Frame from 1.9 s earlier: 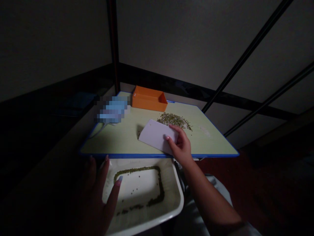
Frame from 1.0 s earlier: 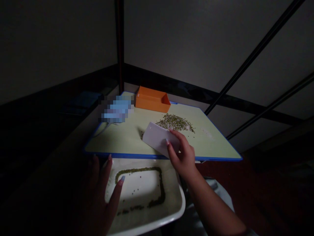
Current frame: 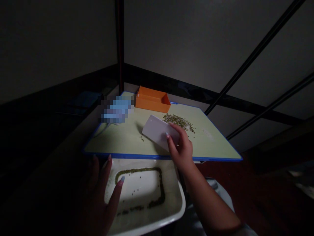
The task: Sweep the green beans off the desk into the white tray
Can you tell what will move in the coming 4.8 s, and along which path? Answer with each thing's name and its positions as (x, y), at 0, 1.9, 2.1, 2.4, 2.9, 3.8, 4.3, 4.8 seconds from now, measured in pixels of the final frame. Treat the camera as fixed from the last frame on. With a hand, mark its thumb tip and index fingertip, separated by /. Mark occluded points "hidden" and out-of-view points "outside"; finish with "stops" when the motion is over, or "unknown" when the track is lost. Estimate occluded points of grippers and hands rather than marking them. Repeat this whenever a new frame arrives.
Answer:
white plastic scraper: (160, 132) (158, 135) (157, 136) (155, 137) (151, 141) (177, 133) (171, 137) (167, 138)
right hand: (168, 138)/(168, 125) (167, 135)/(167, 127) (166, 136)/(166, 127) (166, 136)/(165, 128) (161, 138)/(160, 129) (186, 134)/(189, 126) (180, 137)/(182, 129) (176, 138)/(178, 129)

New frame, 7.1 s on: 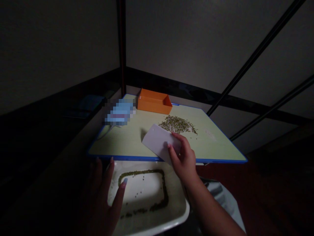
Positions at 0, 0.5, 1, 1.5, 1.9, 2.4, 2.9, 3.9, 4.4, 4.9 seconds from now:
white plastic scraper: (161, 143) (165, 137) (160, 132) (158, 131) (156, 129) (150, 135) (150, 141) (158, 141) (157, 141) (156, 144)
right hand: (170, 146)/(171, 135) (171, 137)/(172, 128) (166, 132)/(166, 123) (165, 133)/(162, 124) (165, 132)/(156, 124) (164, 141)/(148, 137) (162, 150)/(148, 148) (171, 146)/(160, 141) (170, 147)/(159, 143) (170, 149)/(160, 145)

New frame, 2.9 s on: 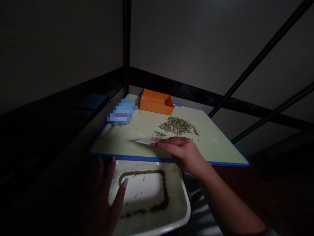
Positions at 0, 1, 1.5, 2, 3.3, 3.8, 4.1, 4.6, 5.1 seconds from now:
white plastic scraper: (153, 142) (160, 142) (159, 142) (158, 144) (162, 157) (183, 143) (178, 143) (179, 142) (174, 142)
right hand: (164, 151)/(150, 148) (173, 147)/(162, 142) (173, 148)/(162, 143) (172, 150)/(162, 146) (181, 161)/(172, 157) (193, 150)/(190, 140) (189, 151)/(184, 140) (188, 152)/(184, 140) (185, 150)/(178, 140)

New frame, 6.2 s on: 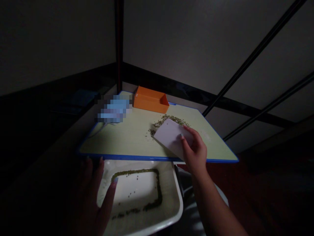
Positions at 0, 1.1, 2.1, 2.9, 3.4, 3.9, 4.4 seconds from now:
white plastic scraper: (173, 138) (172, 140) (174, 141) (172, 136) (172, 137) (170, 141) (172, 145)

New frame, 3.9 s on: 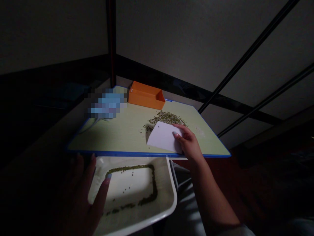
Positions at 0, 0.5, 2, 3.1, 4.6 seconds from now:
white plastic scraper: (165, 137) (167, 141) (168, 132) (167, 132) (160, 132)

